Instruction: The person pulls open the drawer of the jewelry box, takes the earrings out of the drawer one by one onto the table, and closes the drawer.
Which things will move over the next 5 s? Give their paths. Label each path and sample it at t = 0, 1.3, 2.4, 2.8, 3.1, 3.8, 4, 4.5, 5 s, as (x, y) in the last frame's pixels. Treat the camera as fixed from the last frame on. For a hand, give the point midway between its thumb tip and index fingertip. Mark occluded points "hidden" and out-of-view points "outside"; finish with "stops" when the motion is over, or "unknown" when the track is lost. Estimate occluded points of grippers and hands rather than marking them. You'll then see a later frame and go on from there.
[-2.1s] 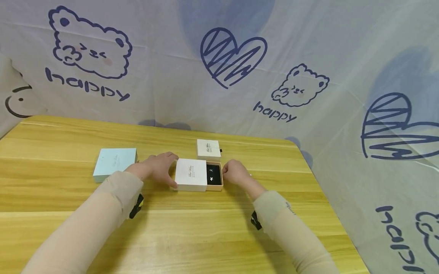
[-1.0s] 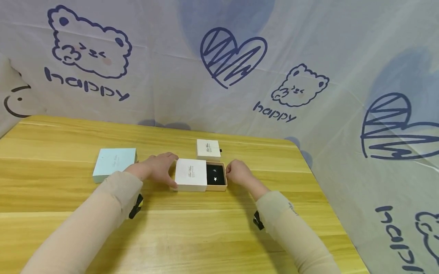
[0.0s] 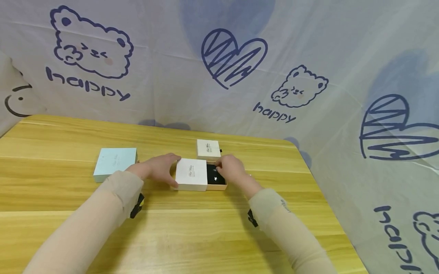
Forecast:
small silver stud earring: (215, 170) (223, 158) (243, 167) stops
right hand: (215, 165) (220, 159) (242, 164) (240, 165) (241, 159) (217, 170) (214, 176) stops

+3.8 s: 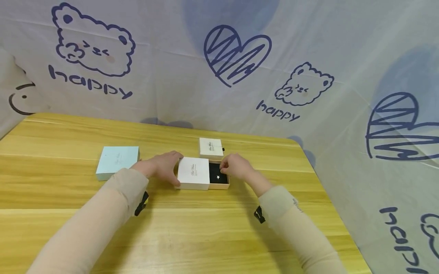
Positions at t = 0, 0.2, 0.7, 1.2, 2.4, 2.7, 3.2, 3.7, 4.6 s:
silver star earring: (218, 177) (218, 177) (218, 177) (218, 178) (253, 168) stops
right hand: (220, 169) (216, 175) (217, 176) (218, 176) (252, 165) (251, 166) (248, 165) (239, 154) (223, 171)

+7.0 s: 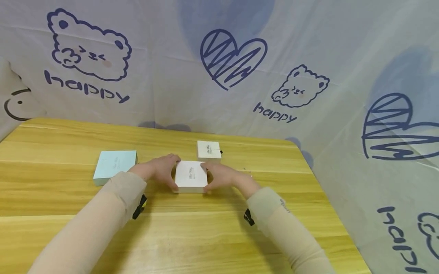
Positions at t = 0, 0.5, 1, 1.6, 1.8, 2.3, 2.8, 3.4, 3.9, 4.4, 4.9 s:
large white jewelry box with peach drawer: (191, 176) (184, 174) (180, 163) (180, 160) (179, 158) (180, 153) (180, 150) stops
light blue jewelry box with drawer: (115, 164) (115, 164) (115, 164) (115, 164) (115, 164) (115, 164) (115, 164) (122, 168) (128, 170) (143, 176) (152, 178)
left hand: (181, 172) (173, 171) (169, 165) (169, 167) (169, 166) (170, 163) (170, 161) unknown
right hand: (201, 174) (194, 175) (190, 169) (188, 169) (189, 168) (189, 165) (188, 161) (200, 158) (205, 161) stops

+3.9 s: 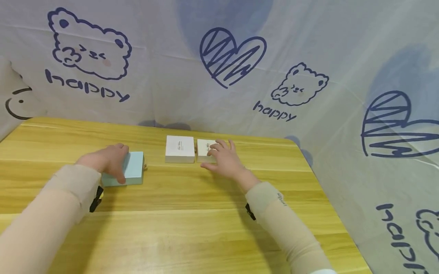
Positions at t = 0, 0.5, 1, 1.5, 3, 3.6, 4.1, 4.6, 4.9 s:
light blue jewelry box with drawer: (128, 168) (143, 174) (152, 176) (161, 177) (181, 176) (190, 175) (190, 174) stops
left hand: (131, 165) (145, 170) (155, 173) (163, 174) (173, 175) (182, 174) stops
right hand: (204, 159) (204, 160) (205, 160) (207, 162) (212, 163) (213, 165) (212, 165) (210, 167) (207, 168)

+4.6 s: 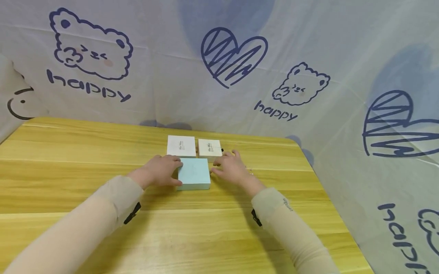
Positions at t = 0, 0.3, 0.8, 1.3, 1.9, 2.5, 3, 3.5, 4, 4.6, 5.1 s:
right hand: (211, 167) (209, 168) (209, 170) (211, 172) (215, 170) (220, 170) (224, 171) (225, 171) (225, 172) (225, 171) (214, 167)

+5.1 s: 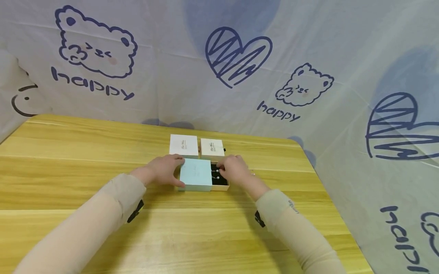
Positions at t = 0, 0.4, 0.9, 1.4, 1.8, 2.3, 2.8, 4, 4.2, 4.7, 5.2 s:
pearl drop earring: (217, 170) (216, 171) (216, 170) (230, 159) (238, 159) (239, 162) (240, 162) (241, 162) (241, 162) (241, 162) hidden
right hand: (217, 166) (214, 168) (215, 168) (229, 157) (237, 156) (238, 158) (240, 160) (215, 174) (215, 176) (214, 176) (217, 169)

